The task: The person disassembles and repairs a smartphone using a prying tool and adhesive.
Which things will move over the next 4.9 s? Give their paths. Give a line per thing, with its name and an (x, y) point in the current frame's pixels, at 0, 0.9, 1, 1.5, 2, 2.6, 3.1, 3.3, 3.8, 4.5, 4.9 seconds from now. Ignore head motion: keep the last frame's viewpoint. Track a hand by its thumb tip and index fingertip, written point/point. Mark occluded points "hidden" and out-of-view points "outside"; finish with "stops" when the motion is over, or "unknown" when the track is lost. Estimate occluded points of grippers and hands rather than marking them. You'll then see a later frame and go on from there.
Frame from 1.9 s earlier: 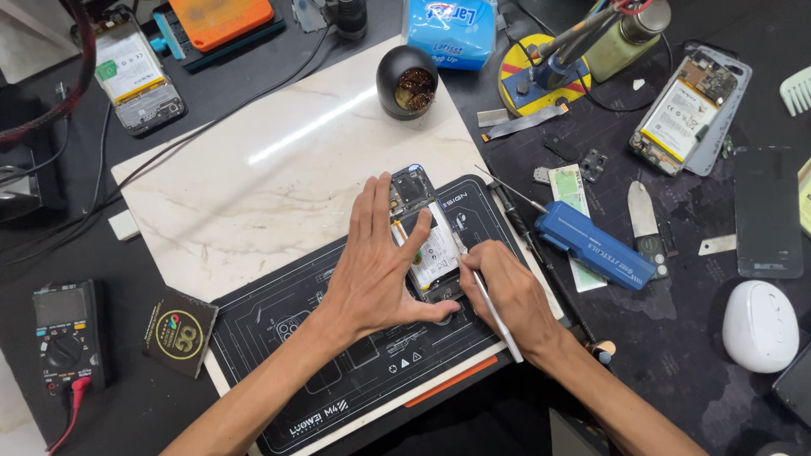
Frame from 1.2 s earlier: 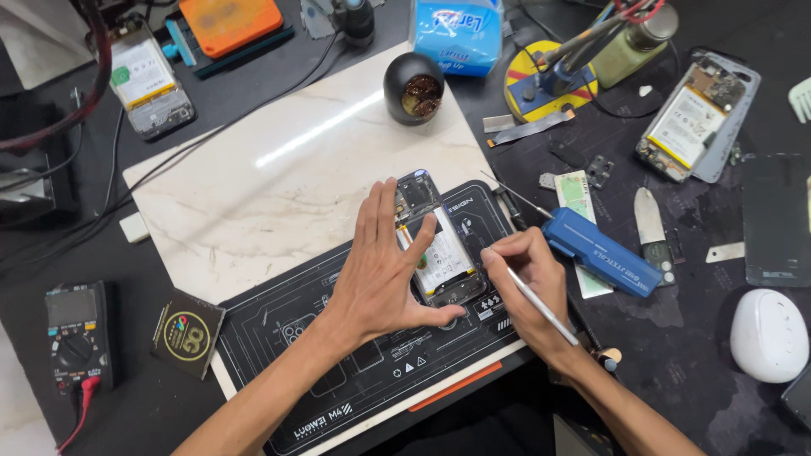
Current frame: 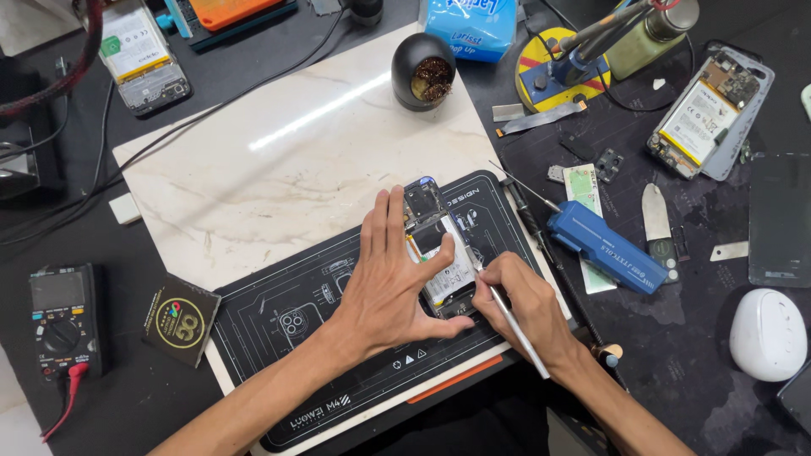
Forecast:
opened blue-framed smartphone: (437, 247) (445, 253) (445, 251) (439, 250) (437, 249) (437, 253) (437, 253) (440, 257) (445, 266) stops
silver-handled prying knife: (509, 319) (535, 306) (527, 303) (509, 298) (496, 300) (492, 302) (510, 292) (534, 283) (525, 314) (510, 328) (496, 312)
left hand: (472, 327)/(451, 245) (476, 329)/(449, 239) (475, 330)/(446, 241) (475, 332)/(444, 232) (473, 329)/(443, 233) (470, 332)/(442, 237) (472, 333)/(442, 236) (470, 335)/(442, 235) (460, 352)/(452, 239) stops
right hand: (478, 286)/(489, 279) (501, 273)/(514, 265) (493, 273)/(504, 263) (471, 264)/(483, 256) (463, 269)/(474, 259) (459, 267)/(473, 259) (468, 257)/(477, 253) (484, 244)/(492, 241) (494, 284)/(505, 265) (478, 286)/(492, 279) (474, 280)/(485, 268)

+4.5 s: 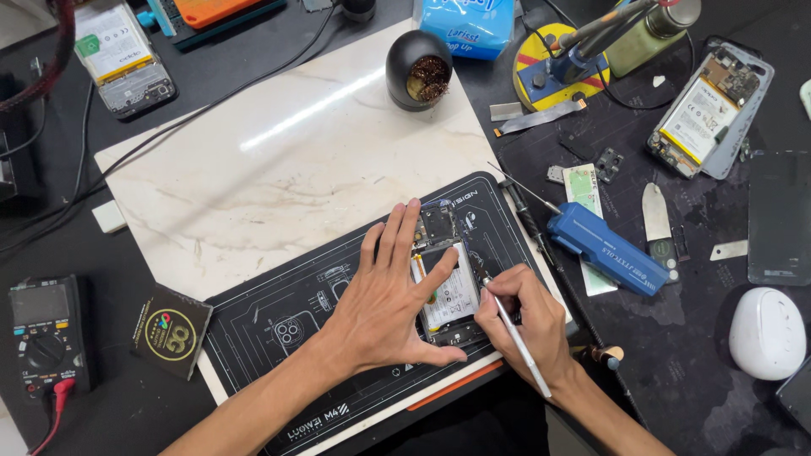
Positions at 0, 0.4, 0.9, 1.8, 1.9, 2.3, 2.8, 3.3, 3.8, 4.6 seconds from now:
opened blue-framed smartphone: (449, 274) (445, 274) (443, 274) (443, 274) (444, 274) (447, 275) (448, 285) (443, 287) (458, 310) (487, 368)
silver-handled prying knife: (514, 337) (500, 321) (499, 341) (492, 340) (493, 339) (514, 331) (520, 305) (476, 335) (541, 368) (622, 360)
left hand: (466, 364)/(456, 248) (462, 359)/(452, 251) (465, 359)/(451, 248) (470, 357)/(450, 256) (470, 355)/(451, 257) (472, 359)/(451, 258) (462, 309)/(431, 222) (412, 261)/(410, 221) (440, 298)/(450, 279) (456, 361)/(477, 333)
right hand: (482, 295)/(496, 288) (477, 288)/(489, 276) (470, 301)/(485, 290) (466, 298)/(478, 288) (466, 295)/(479, 286) (481, 289)/(493, 283) (494, 280)/(498, 263) (425, 352)/(470, 322) (470, 378)/(529, 358) (548, 351)/(526, 303)

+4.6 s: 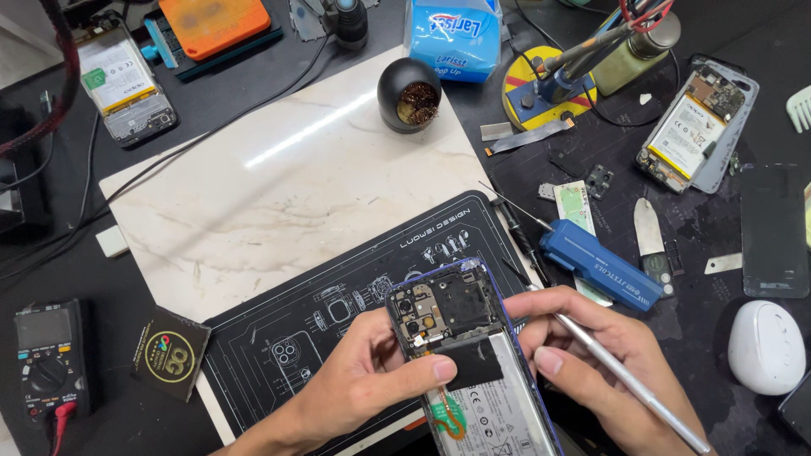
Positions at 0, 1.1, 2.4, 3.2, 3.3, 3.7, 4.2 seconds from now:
opened blue-framed smartphone: (474, 374) (476, 373) (431, 282) stops
silver-handled prying knife: (611, 365) (627, 371) (544, 305) (504, 340) (504, 340) (504, 337) (504, 332)
left hand: (446, 368)/(467, 340) (448, 372)/(471, 344) (414, 272)/(423, 272) (396, 353)/(382, 288) (401, 344)/(413, 314) (473, 337)/(443, 246) (471, 313)/(487, 291)
right hand: (538, 357)/(517, 310) (548, 358)/(522, 315) (515, 292)/(515, 272) (487, 336)/(491, 316) stops

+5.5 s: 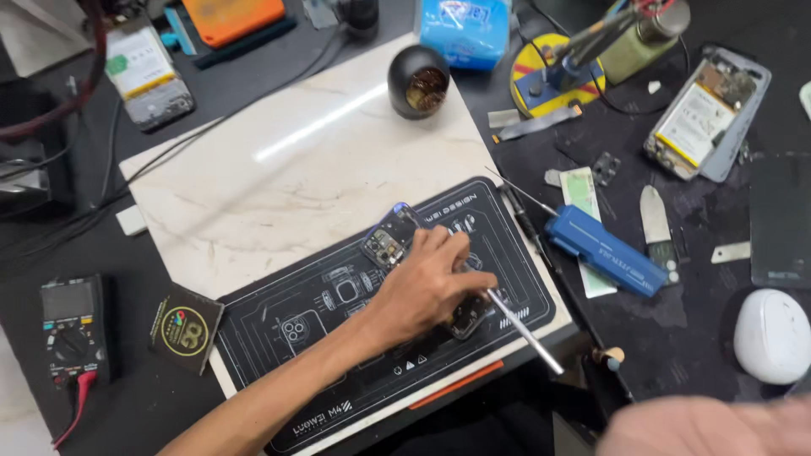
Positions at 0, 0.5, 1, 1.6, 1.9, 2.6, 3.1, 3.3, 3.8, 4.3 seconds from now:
left hand: (486, 292)/(496, 286) (478, 287)/(497, 284) (477, 287)/(500, 285) (465, 279)/(503, 274) (484, 284)/(513, 263) (431, 238)/(417, 187) (438, 249)/(418, 203) (439, 249)/(418, 206) (440, 250)/(424, 215) (441, 249)/(425, 216)
right hand: (607, 419)/(651, 318) outside/(734, 376) (649, 424)/(687, 350) (662, 419)/(683, 319) (497, 360)/(536, 296) (491, 291)/(494, 270) (472, 294)/(479, 281) (473, 296)/(482, 285) (467, 292)/(475, 285) (476, 284)/(483, 274)

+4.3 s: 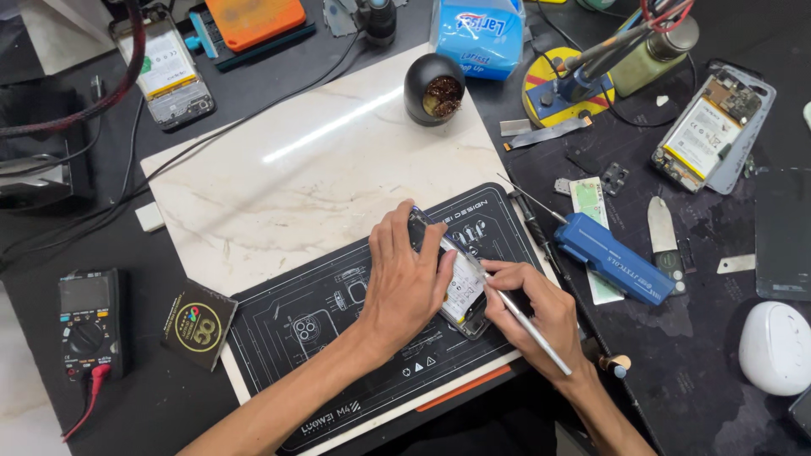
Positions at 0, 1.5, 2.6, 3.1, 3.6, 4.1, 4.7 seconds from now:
opened blue-framed smartphone: (455, 272) (440, 257) stops
silver-handled prying knife: (522, 318) (716, 264) hidden (701, 269) stops
black phone back cover: (783, 234) (783, 234) (650, 284) (605, 333) (613, 317) (627, 304) (603, 261)
left hand: (454, 256)/(440, 222) (562, 311)/(576, 288) (658, 318)/(667, 299) (596, 310)/(583, 340) (597, 328)/(590, 343) (591, 368)/(595, 350) (561, 308)/(571, 295)
right hand: (488, 292)/(495, 282) (722, 274)/(753, 280) (714, 332)/(718, 320) (649, 381)/(637, 342) (654, 363)/(654, 334) (664, 351)/(668, 326) (628, 302)/(629, 289)

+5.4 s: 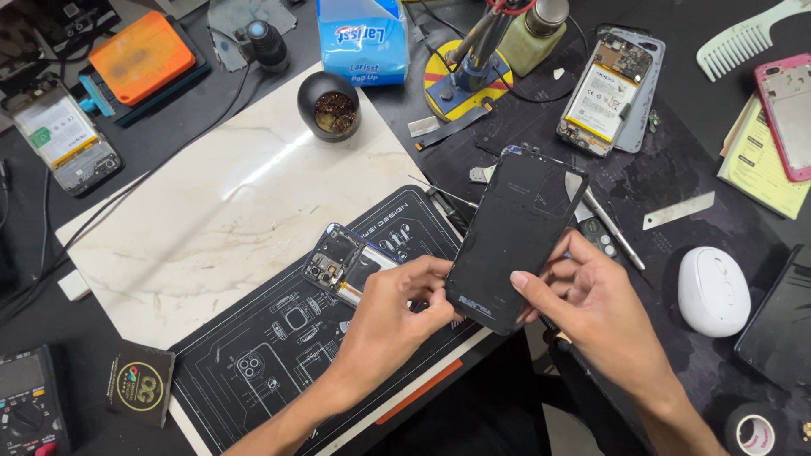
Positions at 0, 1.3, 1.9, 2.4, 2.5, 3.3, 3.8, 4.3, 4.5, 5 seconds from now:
black phone back cover: (516, 241) (512, 230) (426, 185) (373, 262) (362, 253) (339, 290) (323, 289) (324, 294) stops
blue electric glue remover: (511, 229) (511, 229) (511, 229) (521, 237) (525, 233) (524, 292) (505, 281) stops
left hand: (458, 304)/(464, 282) (451, 298)/(465, 272) (398, 265)/(393, 255) (321, 231)/(339, 233) (311, 215)/(330, 220) (332, 227)/(359, 227) (339, 258)/(350, 244) (339, 261)/(351, 250) (344, 264)/(355, 253) (341, 263)/(356, 255)
right hand: (518, 280)/(522, 266) (528, 269)/(538, 259) (574, 235)/(576, 210) (504, 265)/(520, 209) (507, 256)/(526, 204) (500, 292)/(479, 249) (478, 308)/(473, 248) (483, 306)/(476, 244) (481, 304)/(477, 244) (477, 303)/(477, 239)

